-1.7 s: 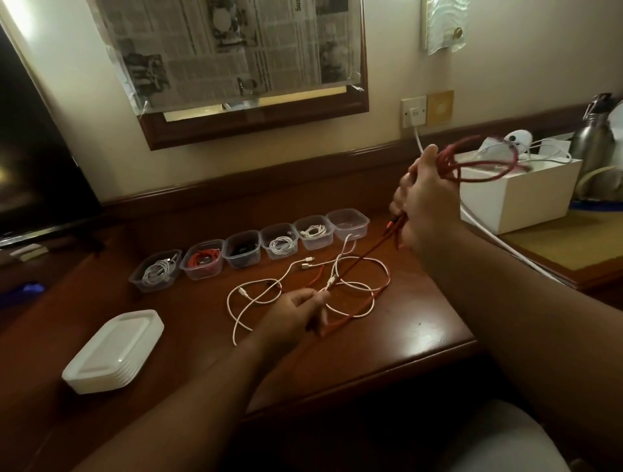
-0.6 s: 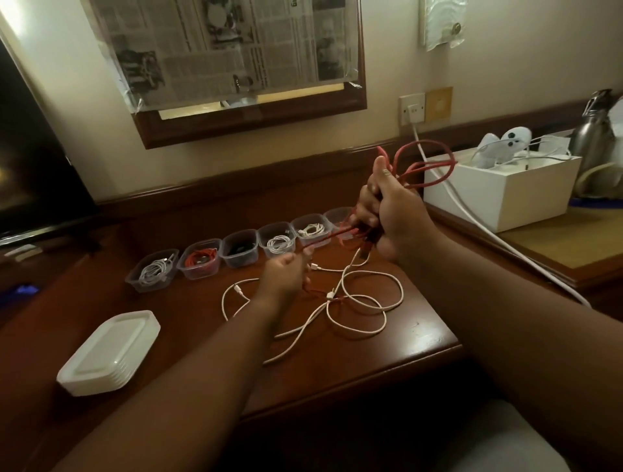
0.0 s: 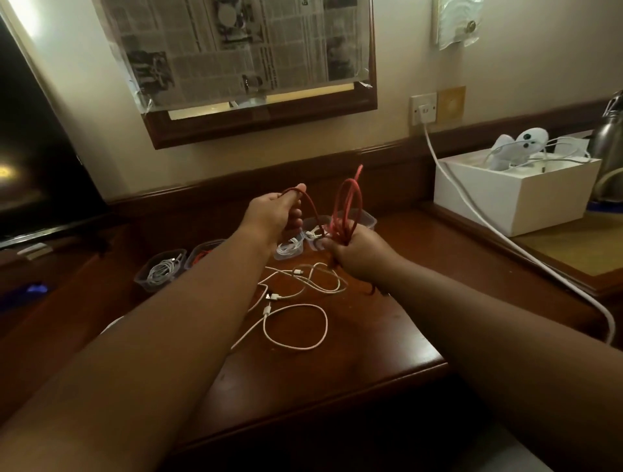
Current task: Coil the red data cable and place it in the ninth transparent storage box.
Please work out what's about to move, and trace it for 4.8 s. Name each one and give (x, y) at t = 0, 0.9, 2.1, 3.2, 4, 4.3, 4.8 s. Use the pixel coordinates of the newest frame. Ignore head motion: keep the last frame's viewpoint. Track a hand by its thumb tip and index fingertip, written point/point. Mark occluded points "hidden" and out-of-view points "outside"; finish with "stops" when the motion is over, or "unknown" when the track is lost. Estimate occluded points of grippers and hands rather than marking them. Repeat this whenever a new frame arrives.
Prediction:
red data cable: (342, 216) (323, 222) (258, 220) (306, 235) (303, 240) (272, 284) (313, 223)
left hand: (301, 184)/(302, 200) (241, 181)/(258, 175) (249, 195)/(266, 203) (299, 263)/(319, 269) (285, 278)/(291, 283) (278, 280)/(281, 288) (299, 292)/(308, 303)
right hand: (321, 239)/(322, 237) (304, 220)/(299, 244) (261, 236)/(271, 260) (291, 189)/(285, 210) (286, 264)/(293, 274) (273, 272)/(280, 309) (289, 233)/(290, 247)

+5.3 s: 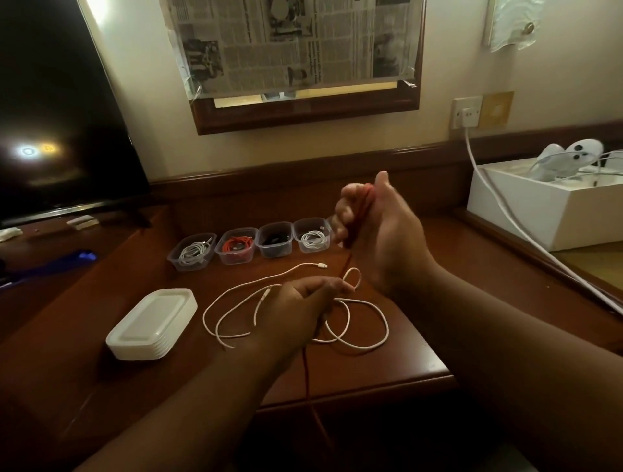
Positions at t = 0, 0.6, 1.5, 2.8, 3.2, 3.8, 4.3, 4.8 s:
red data cable: (361, 209) (374, 228) (362, 225) (320, 276) (365, 201) (366, 202) (345, 218) (311, 259)
left hand: (337, 280)/(353, 292) (339, 297)/(341, 319) (338, 284)/(353, 297) (319, 250)/(314, 262) (336, 272)/(342, 291) (334, 269)/(347, 286) (304, 243)/(309, 268) (327, 266)/(306, 274)
right hand: (368, 180)/(339, 204) (431, 181)/(380, 198) (391, 187)/(346, 222) (325, 219)/(331, 290) (334, 199)/(337, 238) (380, 169)/(351, 211) (390, 167)/(340, 209) (308, 216)/(317, 278)

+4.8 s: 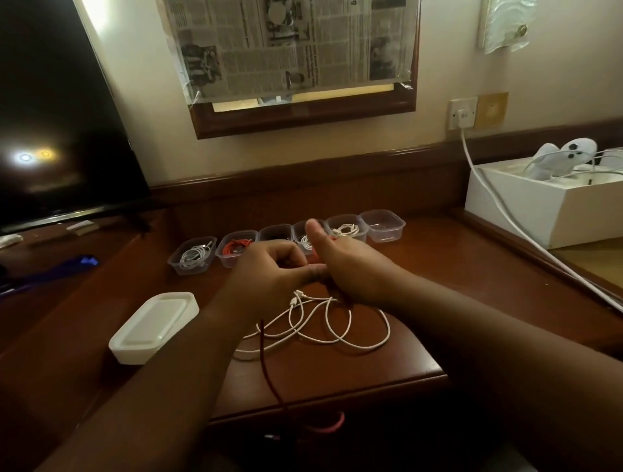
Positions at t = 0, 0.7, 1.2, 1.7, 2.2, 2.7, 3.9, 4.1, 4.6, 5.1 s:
red data cable: (313, 261) (372, 185) (316, 268) (319, 303) (307, 272) (323, 235) (343, 254) (339, 249) (329, 252) (341, 247)
left hand: (329, 267)/(308, 276) (329, 270)/(346, 275) (334, 269)/(317, 244) (330, 252)/(321, 274) (304, 221)/(306, 250) (304, 210)/(319, 224) (329, 252)/(332, 248) (331, 262)/(340, 256) (342, 272)/(338, 249) (318, 265)/(322, 248)
right hand: (309, 218)/(319, 279) (352, 175)/(334, 212) (307, 225)/(323, 295) (314, 226)/(320, 292) (305, 245)/(294, 254) (330, 209)/(326, 225) (351, 229)/(353, 236) (353, 227)/(353, 233) (334, 241)/(340, 242) (341, 236)/(343, 235)

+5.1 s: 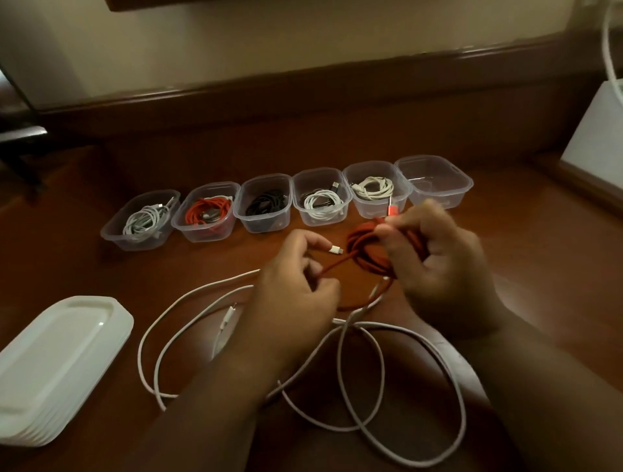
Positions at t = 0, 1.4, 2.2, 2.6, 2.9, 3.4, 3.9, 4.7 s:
red data cable: (378, 248) (303, 209) (324, 228) (345, 213) (341, 208) (325, 233) (312, 219) (310, 236)
left hand: (328, 274)/(338, 244) (294, 232)/(308, 207) (309, 252)/(314, 217) (299, 238)/(306, 217) (308, 231)/(330, 223) (282, 218)/(312, 226) (268, 217)/(293, 220) (303, 241)/(313, 218)
right hand: (380, 228)/(385, 227) (307, 203)/(313, 181) (331, 219)/(345, 219) (353, 198)/(357, 201) (353, 199)/(341, 214) (345, 218)/(332, 228) (323, 222)/(313, 211) (324, 217)/(313, 218)

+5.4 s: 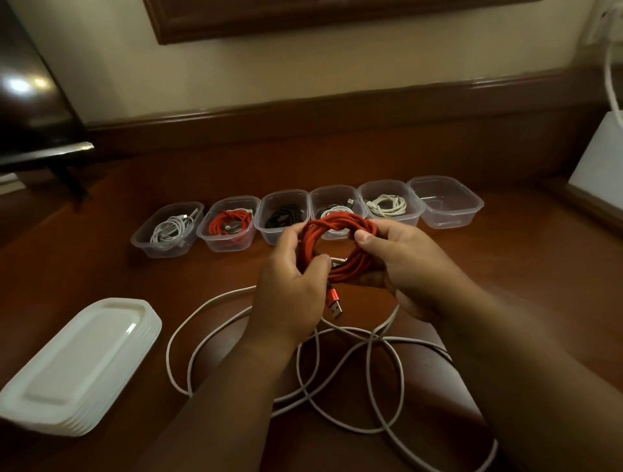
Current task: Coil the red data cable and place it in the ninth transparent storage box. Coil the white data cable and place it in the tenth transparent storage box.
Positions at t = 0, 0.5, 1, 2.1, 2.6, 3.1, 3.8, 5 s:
red data cable: (339, 247) (381, 219) (408, 174) (398, 210) stops
white data cable: (370, 365) (370, 365) (370, 365) (370, 365) (381, 344) (378, 241) (384, 155) (318, 231)
left hand: (325, 251)/(326, 222) (367, 211)/(360, 207) (388, 211)/(384, 205) (351, 291)/(348, 294) (383, 357)/(378, 324) (368, 258)/(380, 231) (333, 123)/(370, 136) (234, 64)/(305, 80)
right hand: (355, 232)/(341, 232) (397, 205)/(395, 212) (419, 161)/(422, 165) (371, 246)/(378, 258) (406, 301)/(409, 311) (471, 165)/(475, 195) (417, 139)/(397, 176) (254, 295)/(257, 324)

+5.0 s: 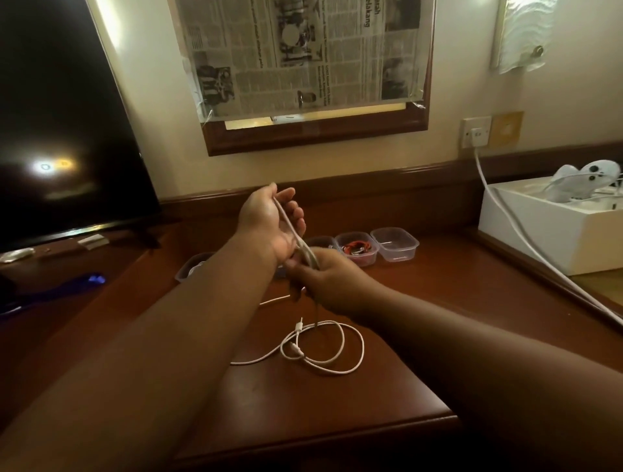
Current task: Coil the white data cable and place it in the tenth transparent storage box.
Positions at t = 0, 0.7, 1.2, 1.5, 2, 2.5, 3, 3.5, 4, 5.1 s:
white data cable: (307, 251) (337, 235) (338, 244) (406, 329) (345, 266) (334, 272) (330, 257) (325, 261) (328, 248) (335, 242)
left hand: (273, 186)/(300, 192) (283, 242)/(285, 250) (311, 216)/(310, 247) (323, 258)/(343, 249) (272, 241)/(268, 226) (278, 246)/(291, 271) (292, 217)/(302, 235) (291, 245)/(302, 253) (320, 275)/(330, 288) (327, 288)/(341, 289)
right hand: (285, 262)/(285, 277) (382, 182)/(363, 199) (376, 218)/(369, 226) (365, 332)/(367, 354) (339, 262)/(332, 268) (334, 262)/(337, 278) (322, 258)/(321, 275) (305, 223)/(295, 247) (323, 217)/(303, 234) (333, 220)/(305, 229)

